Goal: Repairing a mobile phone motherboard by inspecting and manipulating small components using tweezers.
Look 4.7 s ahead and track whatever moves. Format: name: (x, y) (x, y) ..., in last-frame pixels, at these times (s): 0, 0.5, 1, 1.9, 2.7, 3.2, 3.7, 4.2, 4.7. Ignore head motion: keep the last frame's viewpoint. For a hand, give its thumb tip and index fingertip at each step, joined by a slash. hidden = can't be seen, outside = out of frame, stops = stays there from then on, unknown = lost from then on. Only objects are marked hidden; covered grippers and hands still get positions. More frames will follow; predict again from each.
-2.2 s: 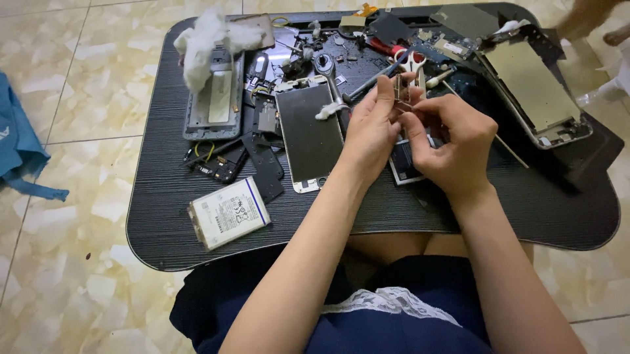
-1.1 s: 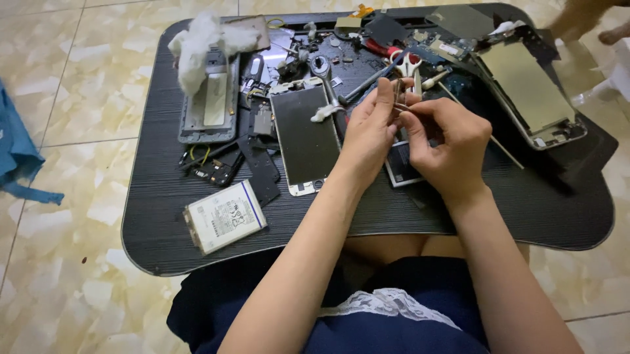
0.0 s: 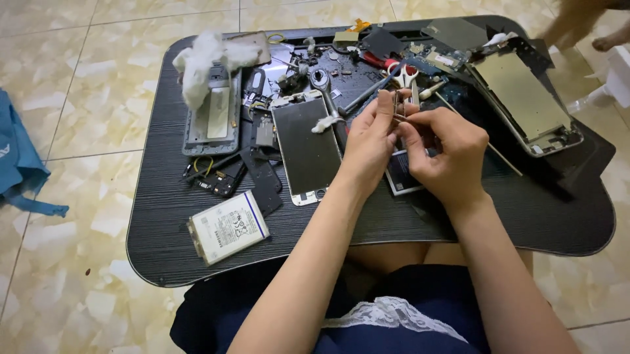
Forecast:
small metal-shielded circuit piece: (399, 105) (398, 105) (398, 105) (399, 106) (401, 105) (401, 105) (379, 121) (385, 128) (386, 143)
metal tweezers: (408, 119) (407, 120) (408, 119) (418, 113) (411, 118) (414, 116) (397, 132) (405, 144) (409, 162)
left hand: (383, 89)/(408, 90) (384, 90)/(407, 88) (383, 90)/(408, 90) (382, 91)/(409, 91) (384, 90)/(410, 90) (386, 89)/(411, 90) (364, 106)/(385, 101) (366, 116)/(391, 110) (367, 129)/(397, 122)
right hand: (400, 120)/(405, 120) (399, 119)/(405, 120) (403, 116)/(407, 121) (413, 110)/(418, 117) (404, 116)/(412, 118) (407, 114)/(415, 117) (392, 129)/(395, 128) (397, 145)/(404, 140) (402, 165)/(411, 159)

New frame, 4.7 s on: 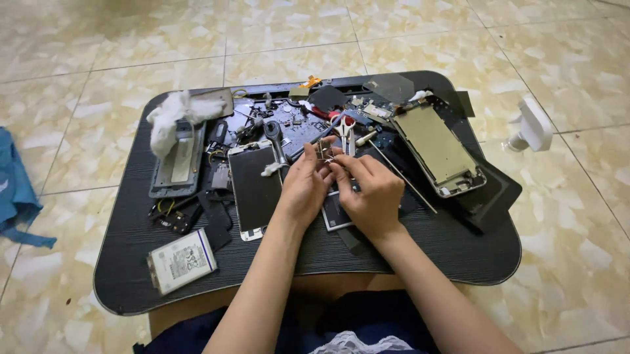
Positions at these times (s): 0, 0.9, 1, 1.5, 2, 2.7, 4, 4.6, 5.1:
small metal-shielded circuit piece: (323, 151) (334, 146) (335, 145) (334, 143) (335, 144) (338, 143) stops
metal tweezers: (335, 162) (342, 161) (344, 159) (343, 154) (347, 155) (350, 158) stops
left hand: (305, 141)/(331, 136) (318, 136)/(342, 132) (319, 135)/(343, 130) (318, 131)/(340, 126) (319, 132)/(338, 125) (324, 130)/(340, 122) (321, 130)/(341, 127) stops
right hand: (330, 165)/(336, 160) (337, 163)/(343, 159) (339, 161)/(345, 158) (335, 156)/(342, 152) (340, 159)/(347, 154) (346, 160)/(348, 156) stops

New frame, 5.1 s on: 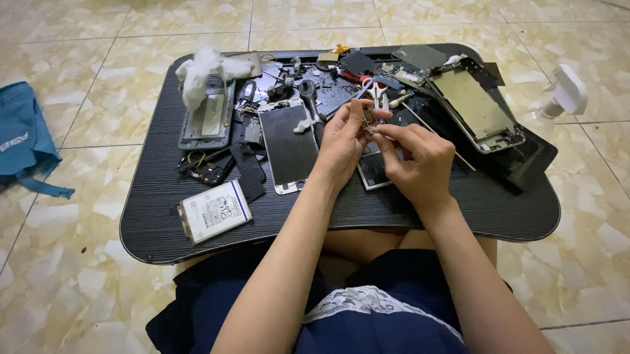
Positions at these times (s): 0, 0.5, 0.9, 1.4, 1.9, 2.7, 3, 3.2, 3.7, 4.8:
small metal-shielded circuit piece: (369, 120) (370, 120) (370, 119) (368, 120) (370, 119) (370, 116) (369, 117) (363, 117) (344, 106) (374, 121)
metal tweezers: (381, 133) (382, 132) (381, 133) (379, 131) (382, 131) (386, 123) (385, 124) (382, 125) (390, 144) hidden
left hand: (352, 100)/(369, 101) (353, 99)/(370, 102) (354, 101)/(370, 102) (354, 99)/(371, 102) (355, 101)/(369, 102) (355, 98)/(359, 96) (353, 98)/(357, 96) (344, 97)/(356, 95) (339, 107)/(334, 97) (369, 130)/(365, 121)
right hand: (375, 133)/(378, 129) (377, 130)/(378, 127) (375, 132)/(378, 129) (375, 131)/(379, 128) (379, 131)/(379, 128) (382, 124)/(387, 119) (381, 124)/(386, 119) (379, 124)/(382, 120) (374, 137)/(379, 134) (379, 130)/(379, 131)

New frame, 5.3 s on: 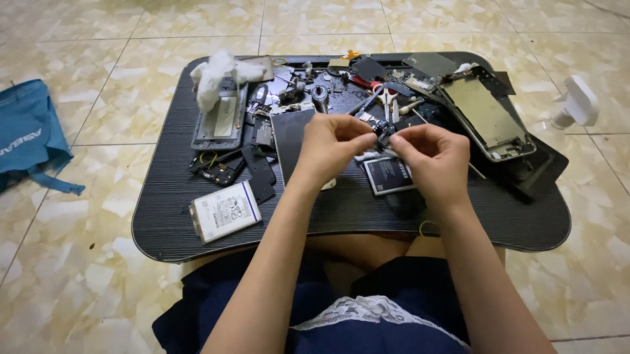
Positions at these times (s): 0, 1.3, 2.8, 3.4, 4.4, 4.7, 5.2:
metal tweezers: hidden (398, 155) (398, 155) (398, 155) (398, 155) (405, 154) (417, 144)
blue phone motherboard: (370, 121) (370, 121) (370, 121) (375, 98) (349, 147) (352, 148) (333, 134)
left hand: (372, 141)/(373, 130) (278, 132)/(266, 132) (308, 148)/(271, 131) (308, 125)/(290, 116) (307, 90)/(359, 119) (348, 77)/(367, 125) (272, 114)/(354, 98)
right hand: (394, 142)/(395, 138) (430, 74)/(432, 69) (366, 133)/(383, 117) (363, 106)/(378, 104) (412, 131)/(414, 129) (404, 162)/(411, 154) (414, 129)/(413, 130)

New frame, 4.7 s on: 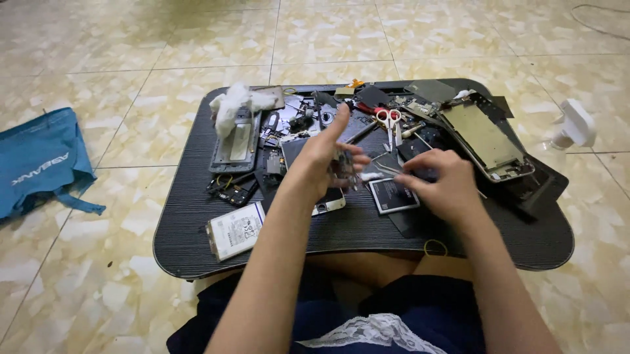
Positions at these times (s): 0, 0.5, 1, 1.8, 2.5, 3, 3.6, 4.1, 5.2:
metal tweezers: (396, 172) (405, 163) (346, 173) (334, 180) (331, 176) stops
blue phone motherboard: (344, 169) (329, 156) (319, 178) (322, 177) (323, 168) (318, 163) (320, 166) (322, 163) (324, 161)
left hand: (341, 103)/(361, 146) (271, 137)/(348, 121) (266, 163)/(336, 155) (275, 157)/(346, 152) (268, 150)/(329, 147) (283, 144)/(325, 138) (269, 150)/(324, 140) (268, 152)/(334, 134) (277, 143)/(343, 137)
right hand: (398, 180)/(404, 172) (404, 149)/(403, 150) (342, 173)/(332, 162) (342, 185)/(332, 178) (343, 178)/(337, 181) (343, 177)/(332, 175) (345, 171)/(333, 172) (337, 178)/(334, 179) (336, 174)/(337, 176)

